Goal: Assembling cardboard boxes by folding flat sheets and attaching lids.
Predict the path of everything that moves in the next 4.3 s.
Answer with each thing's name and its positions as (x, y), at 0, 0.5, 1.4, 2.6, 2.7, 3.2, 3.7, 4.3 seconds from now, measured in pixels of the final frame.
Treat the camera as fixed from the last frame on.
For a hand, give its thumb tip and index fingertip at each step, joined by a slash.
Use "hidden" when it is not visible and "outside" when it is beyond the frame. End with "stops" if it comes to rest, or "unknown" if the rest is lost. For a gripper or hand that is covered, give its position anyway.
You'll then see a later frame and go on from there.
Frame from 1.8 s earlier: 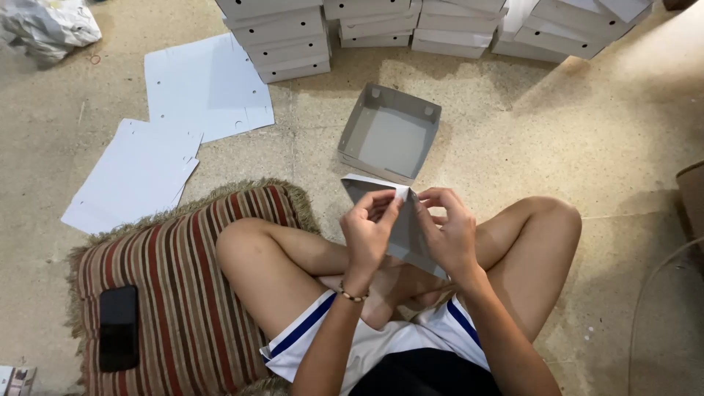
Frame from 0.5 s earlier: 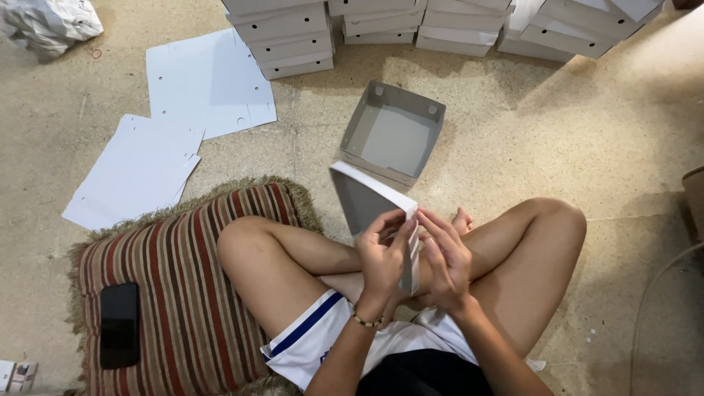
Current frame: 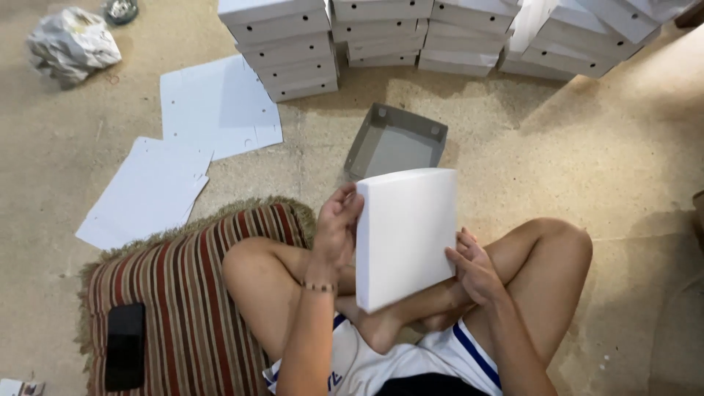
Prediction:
white cardboard box lid: (407, 236) (442, 184) (397, 190) (377, 194) stops
grey cardboard box base: (397, 143) (372, 164) (348, 232) stops
left hand: (358, 199)/(357, 187) (363, 210)/(366, 206) (353, 229)/(342, 218) (326, 206)/(320, 210) (327, 206)/(321, 210) (329, 206)/(324, 209) (329, 206)/(325, 209) (327, 188)/(314, 182)
right hand: (448, 250)/(448, 233) (476, 226)/(479, 218) (435, 212)/(440, 207) (397, 229)/(409, 234) (397, 229)/(409, 233) (399, 233)/(410, 234) (400, 232)/(410, 232) (422, 212)/(438, 211)

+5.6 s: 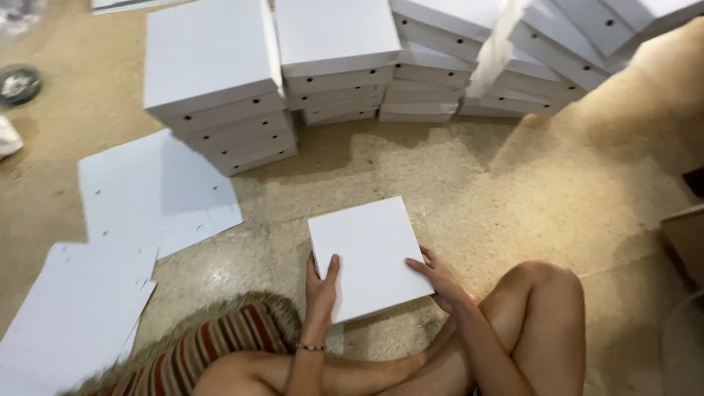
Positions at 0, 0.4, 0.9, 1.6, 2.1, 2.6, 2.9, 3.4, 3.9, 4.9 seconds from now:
white cardboard box lid: (368, 257) (492, 175) (516, 160) stops
grey cardboard box base: (380, 312) (487, 214) (503, 199) stops
large grey-and-white box blank with holes: (160, 198) (160, 198) (160, 198) (160, 198) (161, 216) (120, 224) (112, 156) (295, 110) (354, 286) (399, 233)
small grey-and-white lid blank: (75, 319) (75, 319) (75, 319) (75, 319) (75, 319) (53, 318) (49, 305) stops
small white lid blank: hidden hidden hidden (169, 279) (169, 279) (95, 315) (65, 328) (65, 328) hidden hidden
left hand: (337, 249)/(316, 249) (324, 264)/(307, 255) (282, 304)/(266, 297) (217, 328)/(217, 327) (220, 327)/(218, 327) (226, 325)/(226, 330) (221, 322)/(223, 326) (100, 327)/(123, 321) (293, 297)/(287, 286) (353, 295)/(338, 293)
right hand: (411, 262)/(416, 247) (531, 184)/(530, 196) (384, 234)/(385, 211) (223, 266)/(184, 247) (208, 259)/(195, 256) (88, 216)/(92, 221) (102, 153)/(87, 153) (418, 153)/(412, 148) (450, 284)/(437, 288) (420, 309)/(420, 295)

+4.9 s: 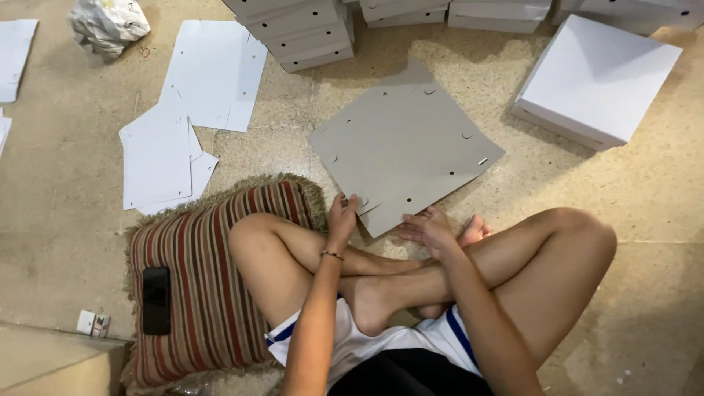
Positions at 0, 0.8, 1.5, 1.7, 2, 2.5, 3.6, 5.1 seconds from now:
large grey-and-white box blank with holes: (405, 148) (424, 150) (371, 175) (375, 174) (365, 173) (379, 161) (384, 178) (387, 159)
left hand: (351, 194)/(344, 193) (386, 214)/(382, 213) (431, 254)/(434, 257) (423, 237)/(406, 217) (400, 193)/(400, 191) (412, 181)/(413, 173) (438, 199)/(450, 176) (401, 236)/(410, 225)
right hand: (404, 217)/(413, 208) (432, 214)/(434, 212) (410, 210)/(435, 201) (424, 207)/(448, 199) (430, 202)/(435, 192) (447, 191)/(446, 191) (450, 191)/(451, 189) (433, 195)/(433, 197)

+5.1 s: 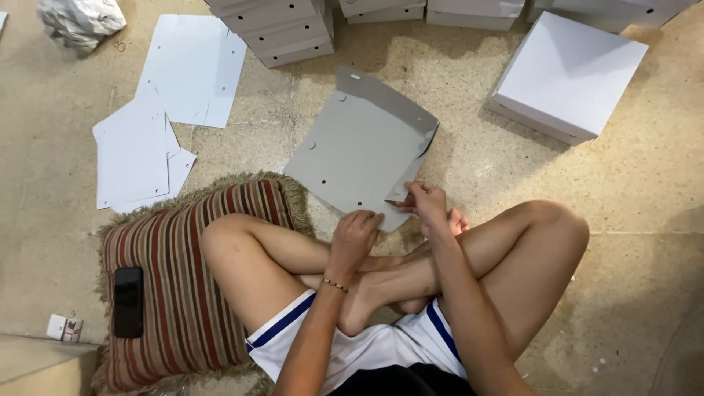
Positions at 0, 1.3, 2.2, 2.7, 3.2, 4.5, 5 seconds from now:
large grey-and-white box blank with holes: (361, 148) (363, 146) (360, 145) (354, 139) (367, 170) (360, 157) (355, 162)
left hand: (375, 226)/(383, 215) (388, 192)/(385, 193) (387, 199)/(391, 193) (386, 206)/(389, 195) (306, 200)/(297, 172) (386, 189)/(379, 185) (395, 193)/(390, 193)
right hand: (407, 185)/(408, 187) (390, 199)/(402, 191) (391, 195)/(401, 187) (394, 194)/(407, 179) (421, 174)/(448, 162) (398, 198)/(404, 188) (392, 201)/(399, 190)

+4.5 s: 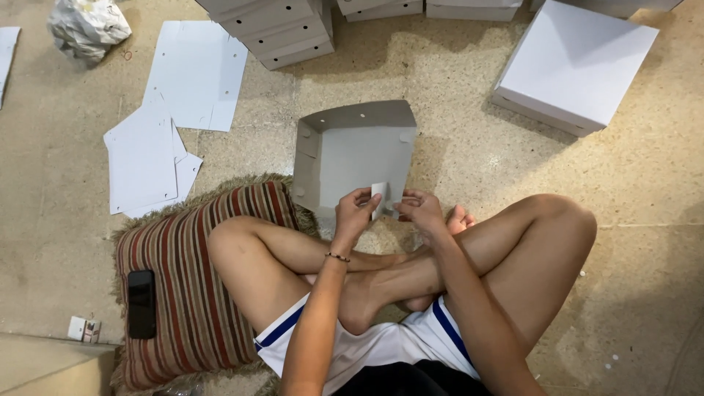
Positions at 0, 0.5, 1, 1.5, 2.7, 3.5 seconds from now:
large grey-and-white box blank with holes: (354, 163) (349, 168) (350, 187) (347, 205) (351, 201) (352, 187)
left hand: (380, 196)/(373, 191) (389, 199)/(384, 200) (397, 226)/(392, 221) (394, 170)/(371, 150) (402, 191)/(404, 177) (313, 203)/(290, 184)
right hand: (393, 205)/(400, 194) (386, 208)/(394, 196) (394, 188)/(401, 179) (407, 199)/(406, 183) (408, 184)/(408, 183) (388, 209)/(413, 187)

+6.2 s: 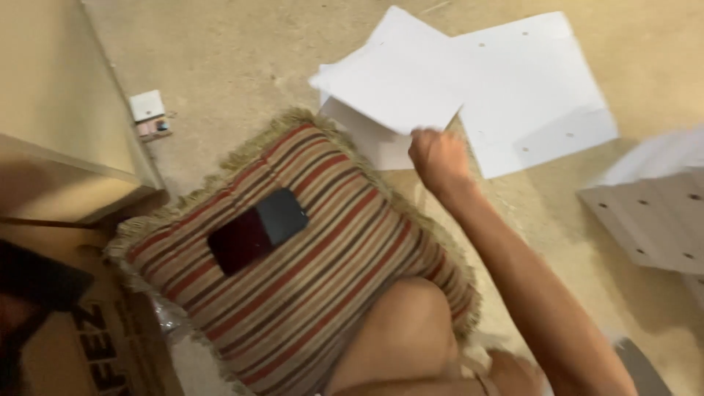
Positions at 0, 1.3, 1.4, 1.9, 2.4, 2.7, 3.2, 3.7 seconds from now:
small grey-and-white lid blank: (391, 75) outside outside outside outside outside outside outside
right hand: (425, 144)/(423, 149) outside outside outside outside outside outside outside

